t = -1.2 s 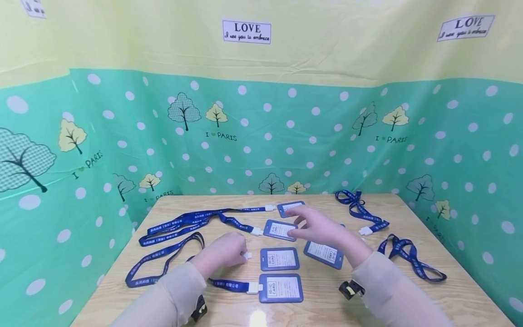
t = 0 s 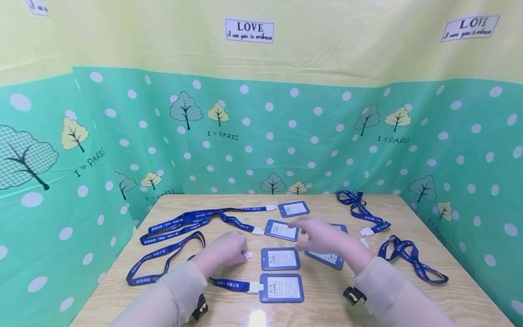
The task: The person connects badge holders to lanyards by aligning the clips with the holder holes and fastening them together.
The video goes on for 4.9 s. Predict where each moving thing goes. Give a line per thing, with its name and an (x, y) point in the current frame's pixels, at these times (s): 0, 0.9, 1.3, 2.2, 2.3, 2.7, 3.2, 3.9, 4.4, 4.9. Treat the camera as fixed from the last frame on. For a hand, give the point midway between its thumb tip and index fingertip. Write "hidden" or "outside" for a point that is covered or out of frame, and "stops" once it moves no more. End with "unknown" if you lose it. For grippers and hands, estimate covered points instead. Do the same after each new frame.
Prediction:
right hand: (288, 239) (285, 261) (284, 263) stops

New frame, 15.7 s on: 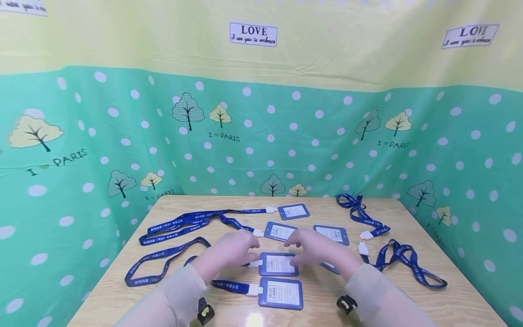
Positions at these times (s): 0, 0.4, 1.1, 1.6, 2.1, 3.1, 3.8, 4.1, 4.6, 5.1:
left hand: (257, 257) (259, 238) (263, 213) (263, 208) (262, 206) (261, 217) (257, 232) (257, 235) stops
right hand: (284, 257) (285, 238) (290, 210) (297, 198) (297, 197) (292, 205) (288, 215) (288, 216) (288, 218) (285, 221)

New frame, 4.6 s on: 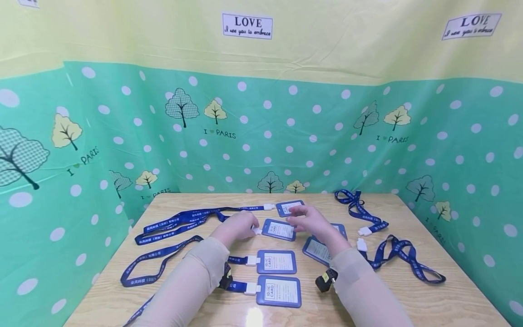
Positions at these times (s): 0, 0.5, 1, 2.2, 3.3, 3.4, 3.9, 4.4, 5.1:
left hand: (254, 233) (253, 234) (250, 237) (248, 243) stops
right hand: (286, 215) (283, 219) (279, 224) (273, 233) (276, 217) (277, 215) (282, 203) (285, 200) (283, 209)

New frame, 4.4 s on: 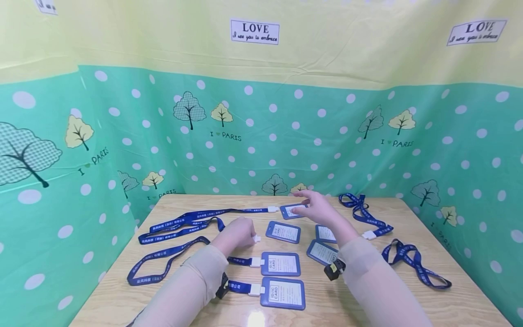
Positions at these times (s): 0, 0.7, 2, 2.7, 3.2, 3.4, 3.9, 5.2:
right hand: (289, 202) (287, 211) (284, 233) (285, 234) (285, 235) (285, 236) (284, 239) (282, 247)

